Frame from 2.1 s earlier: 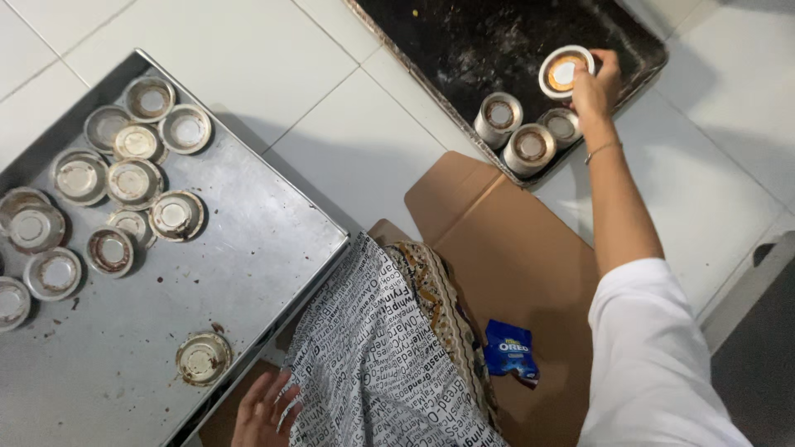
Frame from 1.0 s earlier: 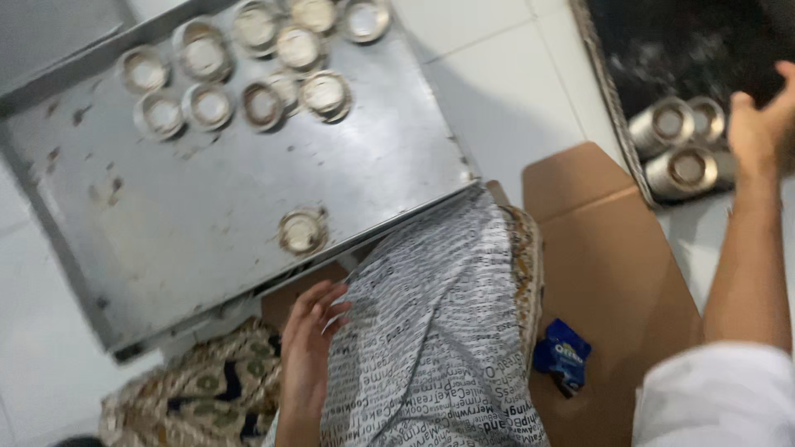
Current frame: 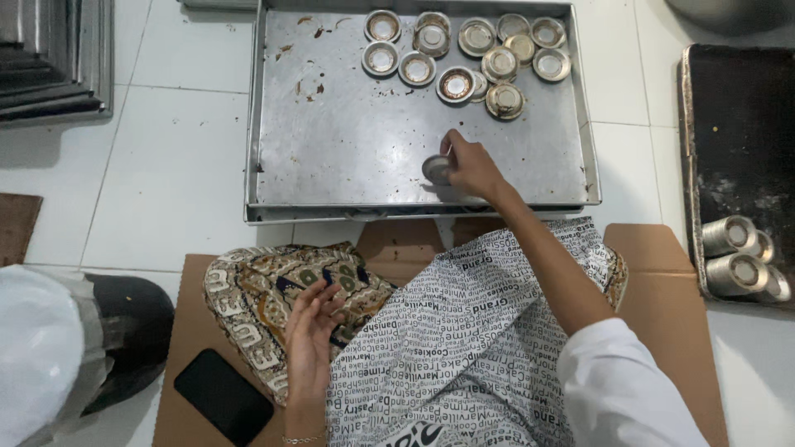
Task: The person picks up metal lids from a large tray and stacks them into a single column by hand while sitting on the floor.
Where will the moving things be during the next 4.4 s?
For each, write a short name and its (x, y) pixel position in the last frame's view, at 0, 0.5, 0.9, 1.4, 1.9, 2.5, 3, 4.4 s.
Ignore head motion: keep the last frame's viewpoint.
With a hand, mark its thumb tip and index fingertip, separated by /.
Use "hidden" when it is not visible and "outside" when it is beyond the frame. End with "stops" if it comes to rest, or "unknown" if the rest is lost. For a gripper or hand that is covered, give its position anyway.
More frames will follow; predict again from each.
metal lid with crusty rim: (439, 169) (436, 175) (431, 183) (434, 184) (436, 187) (438, 199) stops
left hand: (320, 306)/(325, 290) (349, 272)/(358, 256) (387, 188)/(361, 149) (397, 201)/(365, 162) (399, 206)/(367, 169) (398, 219)/(367, 181) (399, 221)/(369, 182) (402, 224)/(376, 184)
right hand: (450, 181)/(446, 161) (445, 183)/(440, 160) (440, 186)/(445, 172) (440, 187)/(447, 172) (442, 189)/(448, 173) (445, 202)/(451, 185) stops

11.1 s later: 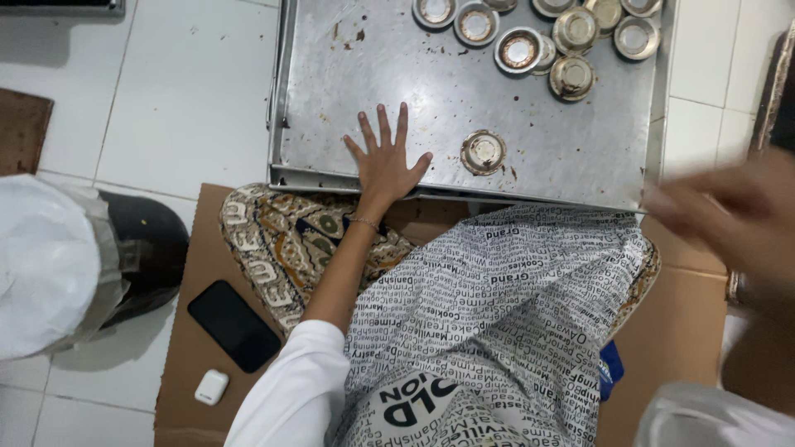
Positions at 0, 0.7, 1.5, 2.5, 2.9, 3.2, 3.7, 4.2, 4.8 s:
shallow silver metal lid: (477, 22) (481, 24) (490, 76) (502, 90) (507, 96) (507, 96) (502, 102) hidden hidden
shallow silver metal lid: (435, 9) (430, 2) (438, 70) hidden hidden hidden hidden hidden hidden
shallow silver metal lid: hidden outside outside (474, 57) (595, 132) (534, 91) (507, 96) (532, 122) (513, 88)
metal lid with brown residue: (518, 50) (518, 50) (518, 50) (518, 50) (518, 50) (518, 50) (518, 50) (526, 86) (575, 74)
left hand: (433, 161)/(403, 113) (435, 166)/(400, 119) (433, 165)/(399, 118) (436, 167)/(403, 122) (435, 170)/(405, 126) (435, 168)/(405, 125) (433, 171)/(404, 123) (429, 176)/(403, 125) (429, 178)/(403, 127)
right hand: (610, 170)/(666, 217) (432, 18)/outside (430, 105)/(444, 57) (453, 85)/(461, 41) (566, 158)/(576, 124) (502, 119)/(523, 85) (474, 122)/(493, 84) (504, 140)/(520, 118) (486, 111)/(503, 77)

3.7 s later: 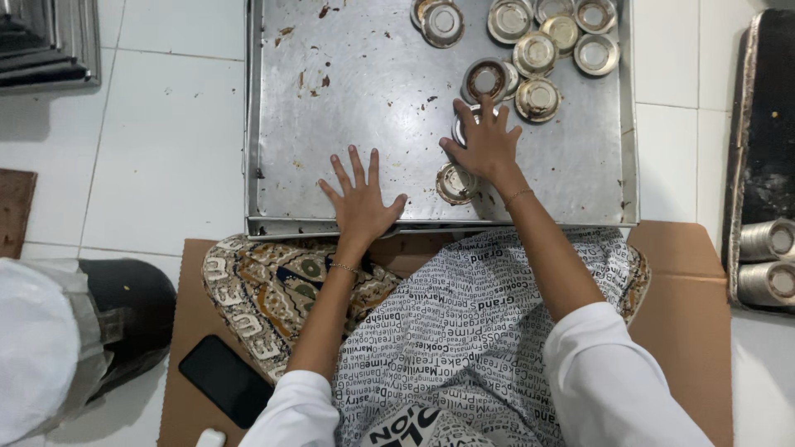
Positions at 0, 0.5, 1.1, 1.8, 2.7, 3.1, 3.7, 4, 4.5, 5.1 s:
tarnished metal lid: (537, 99) (537, 99) (537, 99) (537, 99) (537, 99) (537, 99) (537, 99) (537, 99) (578, 147) (554, 142)
shallow silver metal lid: (472, 122) (500, 144) (477, 113) (545, 188) (544, 192) (561, 183) (489, 185) (520, 168) (456, 185) (429, 180)
metal lid with brown residue: (486, 81) (489, 109) (537, 92) (540, 98) stops
left hand: (408, 201)/(375, 158) (405, 206)/(375, 159) (406, 208)/(375, 161) (404, 207)/(374, 161) (405, 208)/(374, 162) (415, 197)/(392, 157) (468, 175)/(484, 184) (473, 165)/(489, 176) (437, 168)/(462, 161) (407, 156)/(424, 148)
right hand: (443, 149)/(459, 110) (475, 162)/(489, 140) (454, 137)/(467, 102) (519, 203)/(534, 185) (511, 208)/(535, 187) (524, 193)/(547, 172) (467, 210)/(474, 167) (492, 179)/(499, 149) (556, 159)/(587, 126) (548, 154)/(555, 146)

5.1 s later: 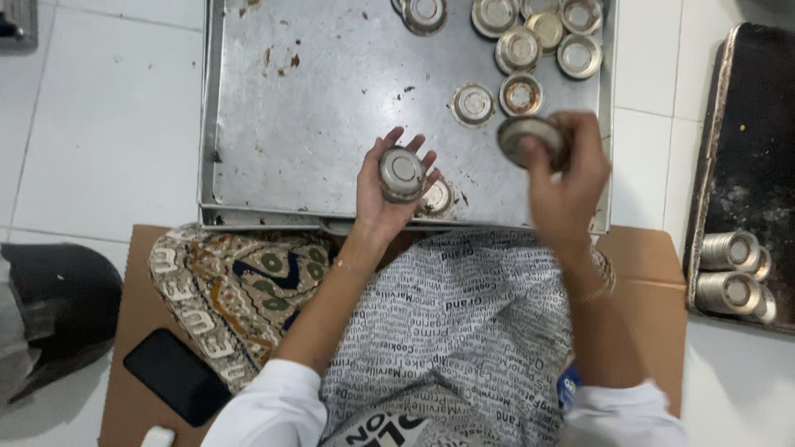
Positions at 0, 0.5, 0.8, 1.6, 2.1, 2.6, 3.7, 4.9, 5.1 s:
metal lid with crusty rim: (435, 196) (435, 196) (435, 196) (435, 196) (433, 191) (398, 161) (398, 176) (403, 230) (427, 180)
tarnished metal lid: (532, 142) (445, 171) (454, 156) (394, 186) (370, 184) (367, 181) (367, 189) (355, 182) (360, 176)
shallow silver metal lid: (401, 173) (423, 197) (424, 202) hidden hidden hidden hidden hidden hidden
left hand: (380, 145)/(399, 138) (409, 164)/(435, 162) (406, 162)/(445, 173) (377, 158)/(409, 150) (346, 163)/(361, 153) (350, 163)/(353, 155) (359, 174)/(361, 161) (320, 165)/(345, 157) (319, 164)/(349, 158)
right hand: (525, 154)/(533, 146) (431, 177)/(432, 170) (442, 163)/(442, 155) (439, 176)/(442, 153) (424, 192)/(437, 176) (406, 181)/(414, 146) (396, 207)/(414, 160) (409, 224)/(401, 206) (436, 203)/(430, 178)

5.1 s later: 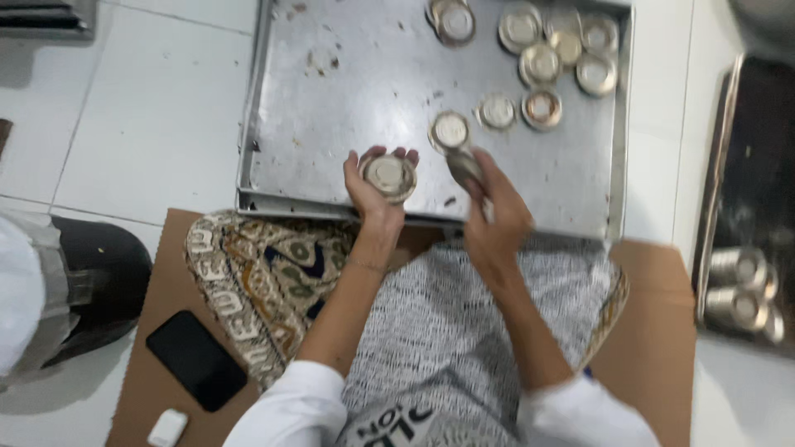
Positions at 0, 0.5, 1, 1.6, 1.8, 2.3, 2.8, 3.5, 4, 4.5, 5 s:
metal lid with crusty rim: (467, 171) (456, 171) (477, 171) (522, 213) (467, 201) (516, 201) (448, 204) (525, 216) (469, 225) hidden hidden
tarnished metal lid: (389, 176) (406, 178) (412, 177) (413, 199) (428, 208) (419, 197) (434, 211) (432, 199) (426, 193) (447, 220) (430, 210)
left hand: (353, 162)/(381, 158) (373, 155)/(402, 155) (374, 152)/(409, 151) (392, 169)/(425, 174) (410, 176)/(440, 182) (407, 173)/(434, 172) (426, 178)/(457, 190) (413, 169)/(435, 184) (416, 171)/(428, 175) (446, 186)/(450, 190) (435, 193)/(440, 198)
right hand: (470, 197)/(468, 172) (471, 186)/(467, 165) (477, 202)/(477, 169) (525, 247)/(547, 219) (475, 220)/(482, 193) (526, 215)/(541, 180) (429, 249)/(432, 175) (513, 218)/(508, 208) (455, 220)/(447, 203) (490, 302)/(469, 285) (492, 264)/(469, 255)

